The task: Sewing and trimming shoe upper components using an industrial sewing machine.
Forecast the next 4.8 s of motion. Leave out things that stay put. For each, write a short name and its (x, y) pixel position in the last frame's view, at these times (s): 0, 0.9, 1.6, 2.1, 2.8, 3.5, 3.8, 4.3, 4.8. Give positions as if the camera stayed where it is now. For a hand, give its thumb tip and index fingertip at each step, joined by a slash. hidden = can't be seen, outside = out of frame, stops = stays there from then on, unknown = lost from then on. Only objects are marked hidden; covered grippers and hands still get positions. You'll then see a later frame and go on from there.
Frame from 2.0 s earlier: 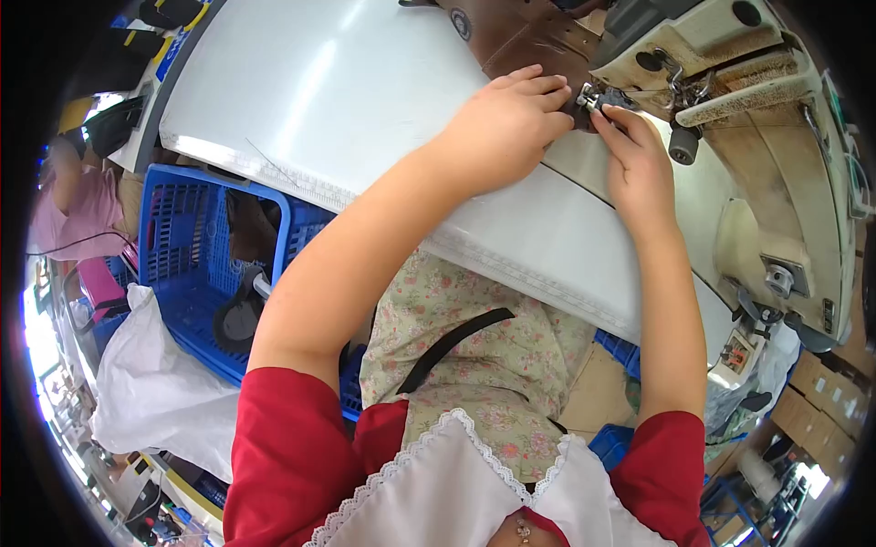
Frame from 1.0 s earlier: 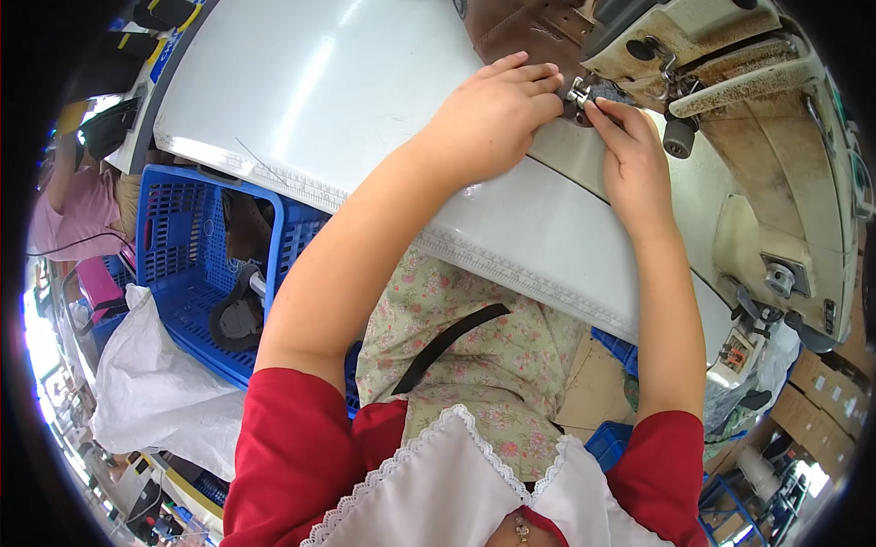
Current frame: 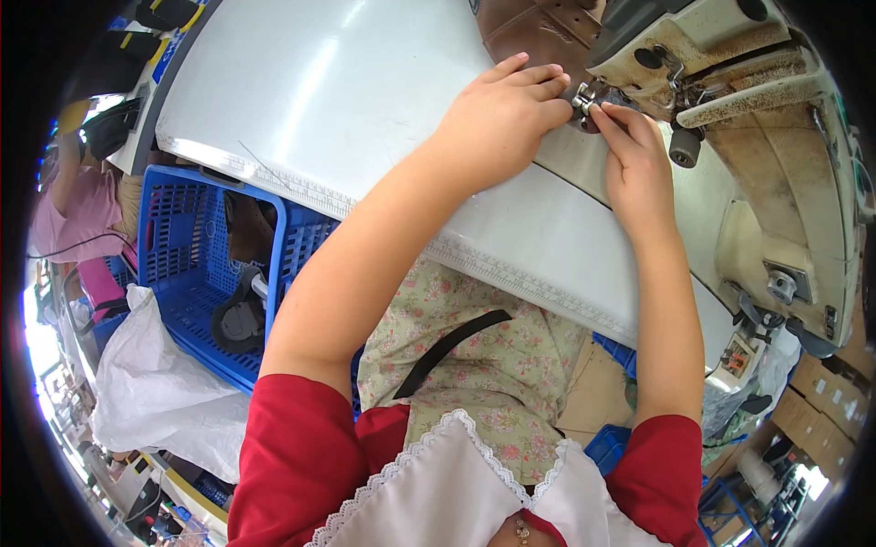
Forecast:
brown leather shoe upper: (537, 30) (540, 27) (539, 22) (538, 17) (536, 16) (531, 15) (528, 16) (504, 7) outside
gray sewing machine handwheel: hidden hidden hidden hidden (823, 347) (823, 347) (823, 347) (823, 347) (816, 310)

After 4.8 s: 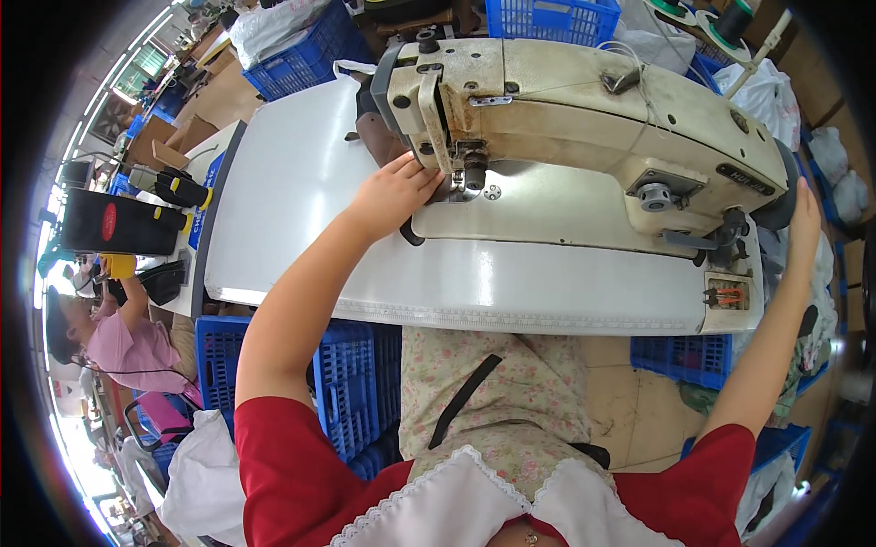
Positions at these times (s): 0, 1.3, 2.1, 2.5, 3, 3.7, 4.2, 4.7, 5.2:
brown leather shoe upper: (385, 139) (392, 133) (355, 185) (359, 190) (363, 181) (334, 189) (331, 190) (321, 199) (322, 200)
orange thread snips: (725, 295) (725, 295) (723, 300) (525, 264) (411, 182) (464, 223) (416, 210) (409, 198) (386, 184)
left hand: (418, 195)/(439, 173) (414, 191)/(439, 171) (409, 222)/(415, 191) (432, 232)/(433, 198) (452, 220)/(456, 191) (377, 264)/(387, 218) (373, 264)/(383, 219) (361, 278)/(372, 234) (365, 277)/(374, 234)
right hand: (799, 178)/(795, 180) (798, 223)/(785, 223) (734, 297)/(730, 291) (488, 281)/(482, 257) (382, 182)/(451, 117) (459, 241)/(460, 211) (431, 219)/(419, 202) (414, 215)/(415, 189) (382, 197)/(391, 179)

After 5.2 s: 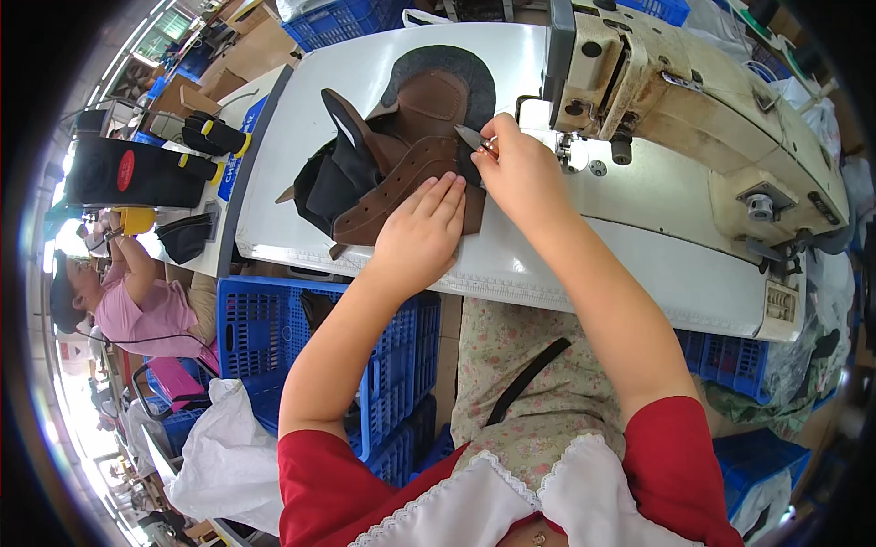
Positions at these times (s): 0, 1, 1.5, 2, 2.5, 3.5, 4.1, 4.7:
orange thread snips: (479, 141) (473, 152) (517, 202) (490, 201) (492, 189) (507, 197) (476, 218) (466, 211)
left hand: (442, 242)/(461, 195) (407, 262)/(433, 216) (406, 262)/(434, 218) (413, 270)/(442, 223) (442, 212)/(435, 193) (431, 217)/(426, 210) stops
right hand: (476, 154)/(489, 136) (479, 165)/(485, 148) (526, 214)/(530, 200) (476, 212)/(495, 186) (459, 196)/(477, 179) (481, 207)/(497, 185) (488, 233)/(486, 213) (484, 232)/(482, 216)

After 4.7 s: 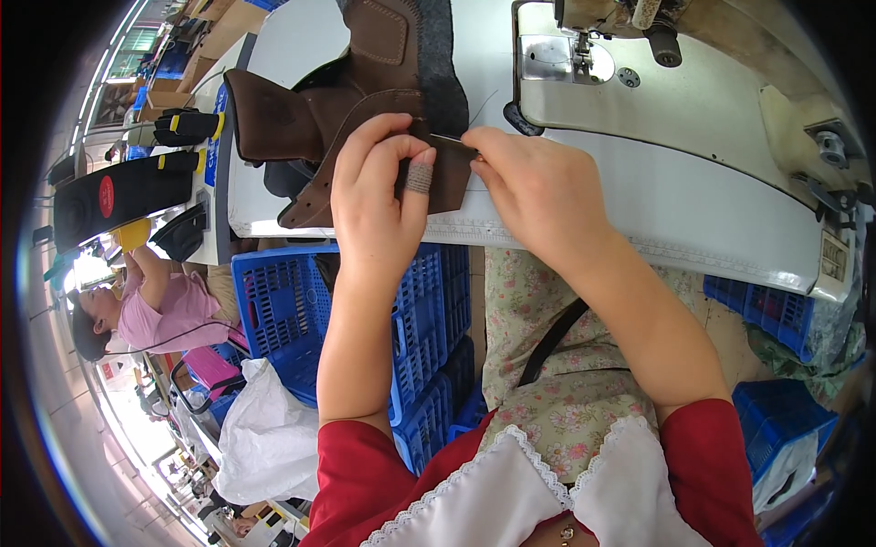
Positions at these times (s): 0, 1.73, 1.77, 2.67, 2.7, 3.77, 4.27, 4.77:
brown leather shoe upper: (359, 101) (349, 109) (349, 109) (349, 111) (349, 111) (373, 119) stops
orange thread snips: (463, 145) (473, 108) (472, 108) (456, 157) (456, 157) (491, 119) (487, 150) (489, 151)
left hand: (426, 156)/(416, 149) (418, 160)/(401, 155) (421, 160)/(404, 153) (417, 157)/(406, 156) (417, 157)/(407, 156) (354, 215)/(329, 211) (350, 185)/(307, 186) (345, 182)/(311, 187)
right hand: (491, 168)/(484, 148) (441, 121)/(465, 96) (440, 121)/(464, 96) (486, 184)/(472, 137) (486, 183)/(472, 136) (445, 142)/(467, 126) (454, 123)/(468, 131) (452, 130)/(463, 134)

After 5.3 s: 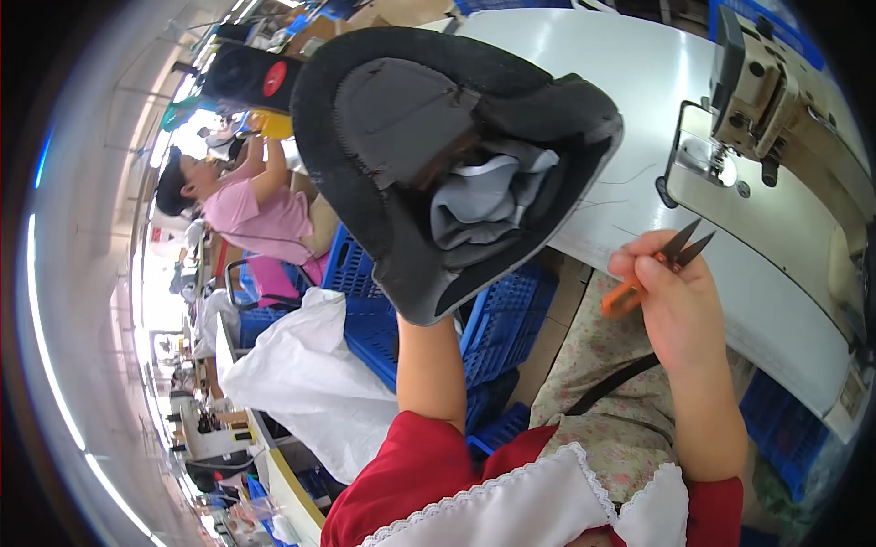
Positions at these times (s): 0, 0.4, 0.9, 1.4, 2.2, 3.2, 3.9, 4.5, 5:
brown leather shoe upper: (452, 164) (434, 188) (467, 211) (512, 203) (508, 207) (432, 326) (432, 326) (432, 326) hidden
orange thread snips: (654, 269) (651, 335) (601, 437) (487, 438) (538, 406) (704, 176) (718, 133) (708, 182) (709, 297)
brown leather shoe upper: hidden hidden hidden hidden hidden hidden (537, 521) (526, 510) (414, 430)
left hand: (374, 197)/(385, 167) (351, 216)/(384, 169) (360, 283)/(405, 224) (418, 261)/(437, 242) (423, 263)/(431, 264) (401, 474)/(404, 471) (511, 506)/(515, 539) (519, 509)/(520, 511) (391, 463)/(378, 443)
right hand: (644, 260)/(628, 244) (645, 299)/(617, 283) (597, 374)/(589, 324) (538, 410)/(519, 367) (568, 399)/(556, 367) (708, 177)/(708, 156) (730, 139)/(730, 124) (710, 177)/(712, 154) (705, 288)/(698, 273)

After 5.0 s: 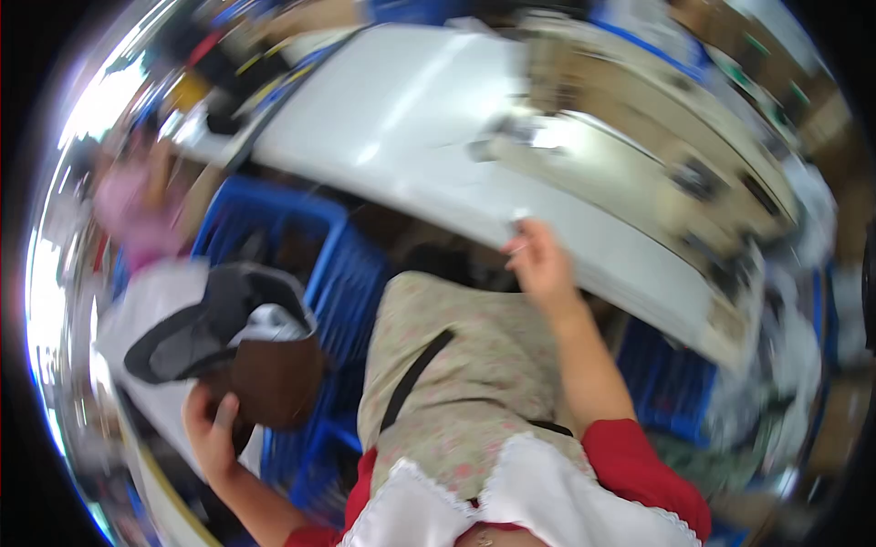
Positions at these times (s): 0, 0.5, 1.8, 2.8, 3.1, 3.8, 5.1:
orange thread snips: (519, 235) (719, 346) (726, 337) stops
brown leather shoe upper: (246, 349) (403, 171) (484, 212) (403, 271) (404, 265) (455, 220) (472, 211)
left hand: (230, 401)/(220, 383) (329, 200)/(328, 179) (378, 233)/(393, 203) (361, 239)/(354, 209) (414, 216)/(410, 191) (480, 170)/(491, 152) (498, 180)/(490, 144)
right hand: (524, 243)/(517, 231) (713, 350)/(715, 336) (574, 266)/(577, 236) (515, 292)/(459, 265) (444, 296)/(422, 286) (517, 221)/(520, 219) (500, 223)/(509, 195)

